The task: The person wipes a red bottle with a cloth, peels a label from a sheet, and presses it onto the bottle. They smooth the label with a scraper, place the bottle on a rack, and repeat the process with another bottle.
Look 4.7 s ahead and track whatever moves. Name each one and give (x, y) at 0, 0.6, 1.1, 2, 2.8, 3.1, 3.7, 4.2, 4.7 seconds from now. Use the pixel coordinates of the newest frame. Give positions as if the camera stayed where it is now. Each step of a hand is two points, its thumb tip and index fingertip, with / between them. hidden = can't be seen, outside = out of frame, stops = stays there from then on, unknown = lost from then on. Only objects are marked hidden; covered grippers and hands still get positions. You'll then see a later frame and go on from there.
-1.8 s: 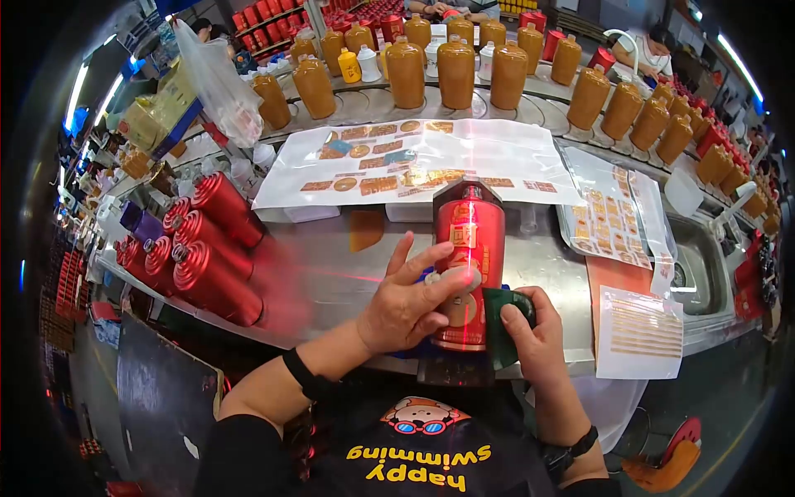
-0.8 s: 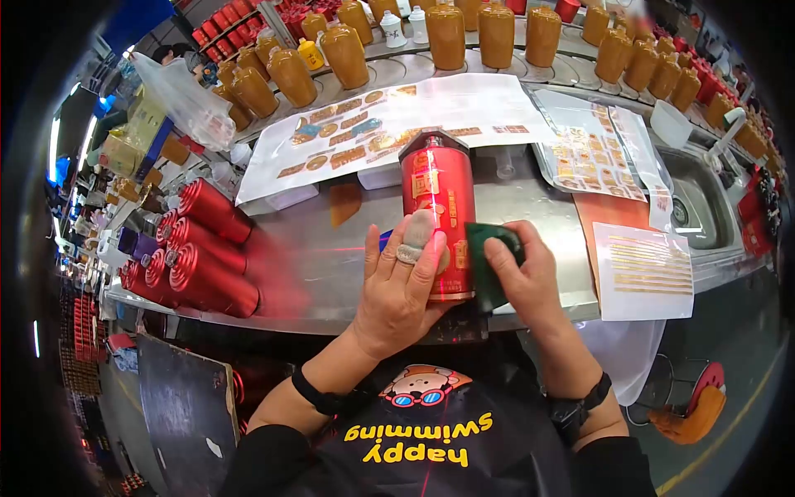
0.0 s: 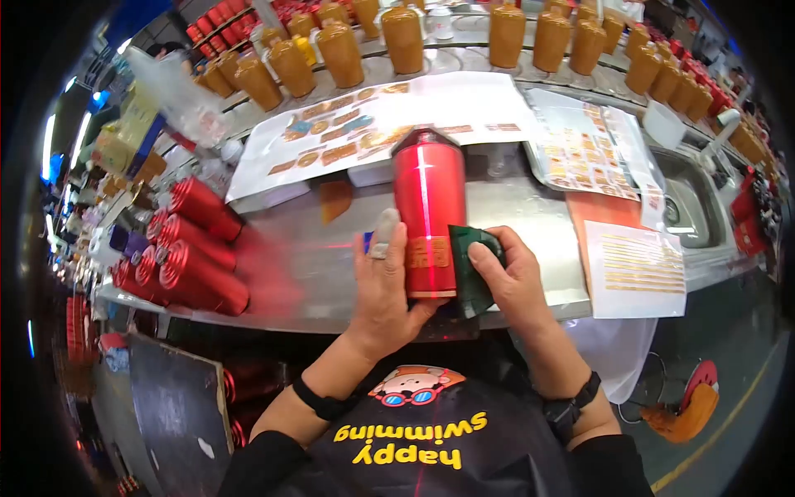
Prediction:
small gold decal label: hidden hidden hidden (653, 203) (654, 195) (655, 199) (579, 120) (540, 113) (436, 209)
left hand: (444, 293)/(394, 225) (414, 310)/(408, 277) (415, 307)/(425, 284) (431, 293)/(397, 236) (428, 296)/(391, 235) (429, 294)/(392, 235) (433, 291)/(397, 232) (438, 298)/(396, 230) (434, 302)/(391, 224)
right hand: (471, 246)/(472, 241) (479, 252)/(483, 241) (475, 248)/(479, 241) (654, 189)/(661, 199) (659, 190)/(667, 197) (658, 196)/(663, 198) (578, 110)/(584, 109) (540, 102)/(549, 99) (437, 189)/(446, 179)

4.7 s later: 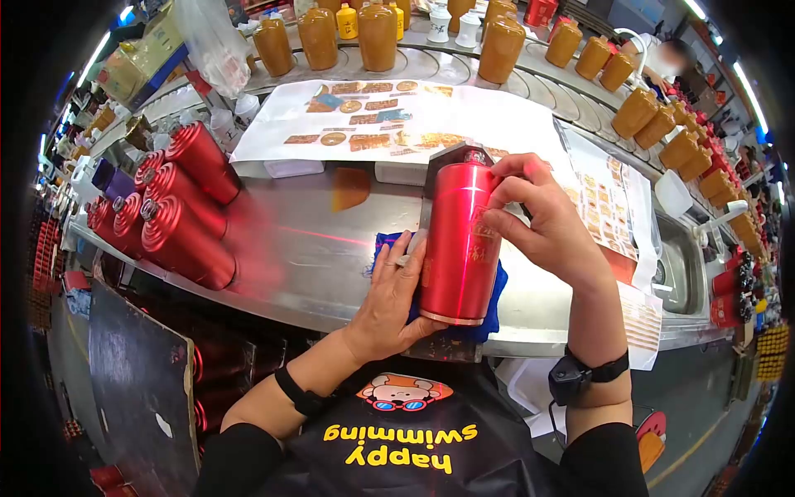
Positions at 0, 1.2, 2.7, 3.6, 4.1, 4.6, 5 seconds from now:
green scraper: hidden (516, 209) (537, 235) (493, 300) stops
small gold decal label: (482, 239) (474, 219) (476, 223) (477, 222) (476, 216) (477, 222) (474, 223)
left hand: (449, 326)/(425, 238) (471, 214)/(433, 177) (468, 223)/(432, 177) (470, 230)/(433, 175) (471, 229)/(433, 175) (467, 220)/(435, 173) (469, 210)/(437, 173)
right hand: (490, 220)/(501, 212) (484, 203)/(501, 199) (532, 219)/(542, 193) (501, 276)/(498, 261) stops

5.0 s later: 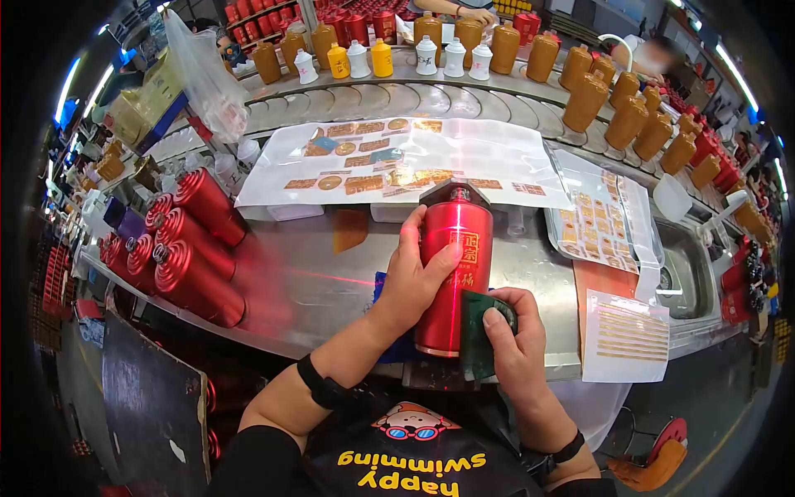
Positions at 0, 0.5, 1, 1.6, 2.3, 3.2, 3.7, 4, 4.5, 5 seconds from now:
red bottle: (451, 276) (455, 276) (454, 278) (457, 276) (454, 276) (440, 310) hidden hidden hidden hidden
green scraper: (483, 332) (501, 262) (508, 241) (515, 218) hidden (513, 321) (256, 355) (219, 390) (246, 384) (274, 361)
small gold decal label: (463, 257) (463, 252) (465, 253) (467, 255) (470, 251) (433, 332) hidden hidden hidden hidden
left hand: (455, 246)/(426, 212) (453, 256)/(426, 219) (456, 322)/(413, 238) (453, 363)/(420, 269) (412, 206)/(430, 203) (378, 243)/(395, 241) unknown
right hand: (489, 312)/(491, 297) (493, 249)/(501, 237) (462, 272)/(462, 263) (501, 228)/(507, 214) (456, 298)/(452, 292) (518, 310)/(512, 289) (246, 363)/(240, 324) (204, 393)/(184, 359) (231, 386)/(227, 359) (262, 364)/(250, 331)

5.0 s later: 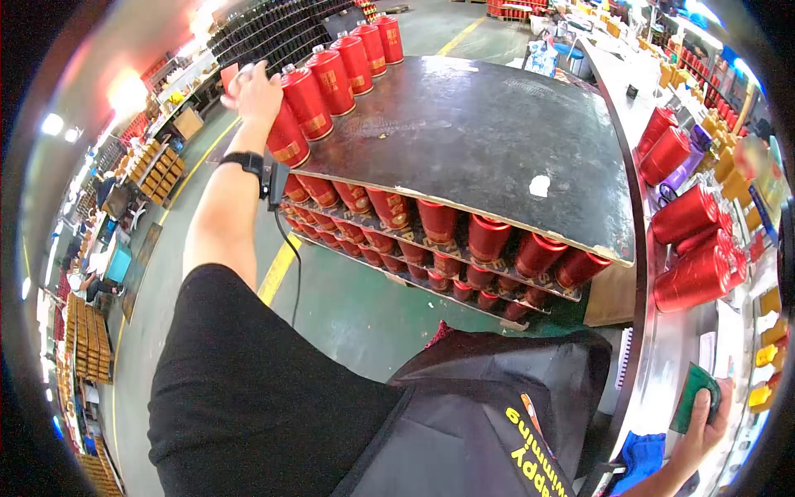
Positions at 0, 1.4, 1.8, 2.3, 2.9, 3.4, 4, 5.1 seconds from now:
red bottle: (284, 129) (469, 160) hidden hidden hidden hidden hidden hidden
red bottle: (693, 280) (694, 286) (710, 412) (647, 492) (653, 491) (653, 478) (633, 458) (639, 461)
green scraper: (694, 398) outside outside outside outside hidden hidden hidden
left hand: (276, 76)/(262, 62) (734, 280)/(728, 262) (763, 372)/(756, 388) (709, 467)/(695, 483) (656, 491)/(695, 459) (627, 491)/(662, 491) (610, 473)/(633, 473) (614, 479)/(631, 475)
right hand: (703, 396)/(711, 380) outside/(688, 487) (652, 473)/(699, 462) outside outside unknown

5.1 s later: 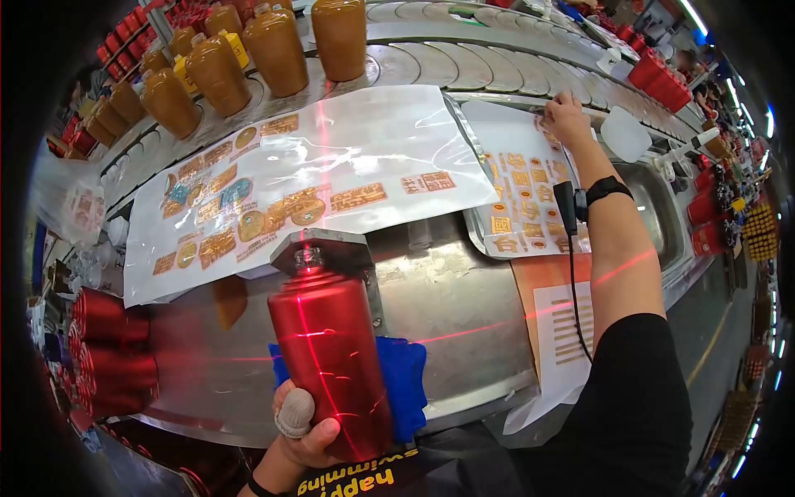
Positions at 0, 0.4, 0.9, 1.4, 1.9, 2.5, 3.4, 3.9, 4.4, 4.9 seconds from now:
red bottle: (330, 360) (333, 361) (336, 376) (336, 376) (336, 376) (336, 376) (339, 372) (333, 384) (335, 375) (334, 376)
green scraper: hidden hidden (559, 423) (576, 372) (585, 329) (533, 339) (433, 350) (368, 352) (358, 320) (363, 315)
large gold-lettered decal label: (545, 128) (547, 128) (449, 316) (496, 402) (484, 373) (456, 362) (512, 173) (339, 392) (334, 367) (331, 366)
left hand: (360, 449)/(348, 404) (364, 478)/(338, 424) (413, 378)/(426, 330) (463, 398)/(468, 392) (450, 366)/(452, 358) (428, 356)/(422, 346) (312, 389)/(277, 289) (280, 403)/(280, 304) (333, 397)/(272, 305) (335, 402)/(273, 305)
right hand: (545, 122)/(548, 116) (555, 120)/(561, 117) (528, 387)/(533, 373) (524, 431)/(544, 380) (523, 345)/(526, 310) (476, 345)/(486, 330) (522, 160)/(537, 155) (328, 363)/(339, 348) (316, 328)/(328, 312) (319, 323)/(330, 309)

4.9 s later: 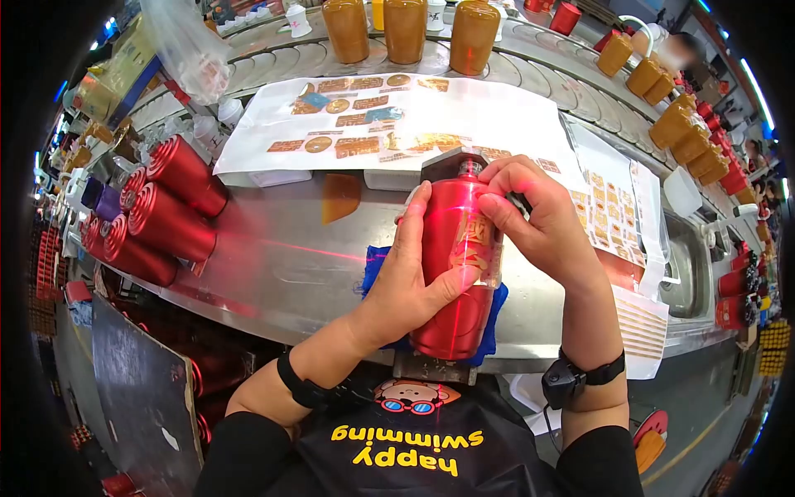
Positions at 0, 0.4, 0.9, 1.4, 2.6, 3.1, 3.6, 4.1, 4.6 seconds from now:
green scraper: (520, 205) (518, 204) (517, 242) (515, 280) (519, 283) (519, 280) (518, 280) (530, 265) (514, 140)
left hand: (472, 270)/(427, 191) (472, 269)/(428, 190) (479, 268)/(438, 185) (483, 268)/(439, 180) (465, 214)/(441, 166) (471, 191)/(458, 169) (468, 188)/(455, 169) (480, 259)/(490, 205) (436, 253)/(406, 170)
right hand: (485, 202)/(494, 197) (483, 202)/(494, 195) (485, 204)/(495, 194) (481, 312)/(491, 261) (478, 318)/(483, 263) (478, 316)/(484, 262) (475, 316)/(484, 263) (509, 296)/(508, 252) (512, 141)/(519, 119)

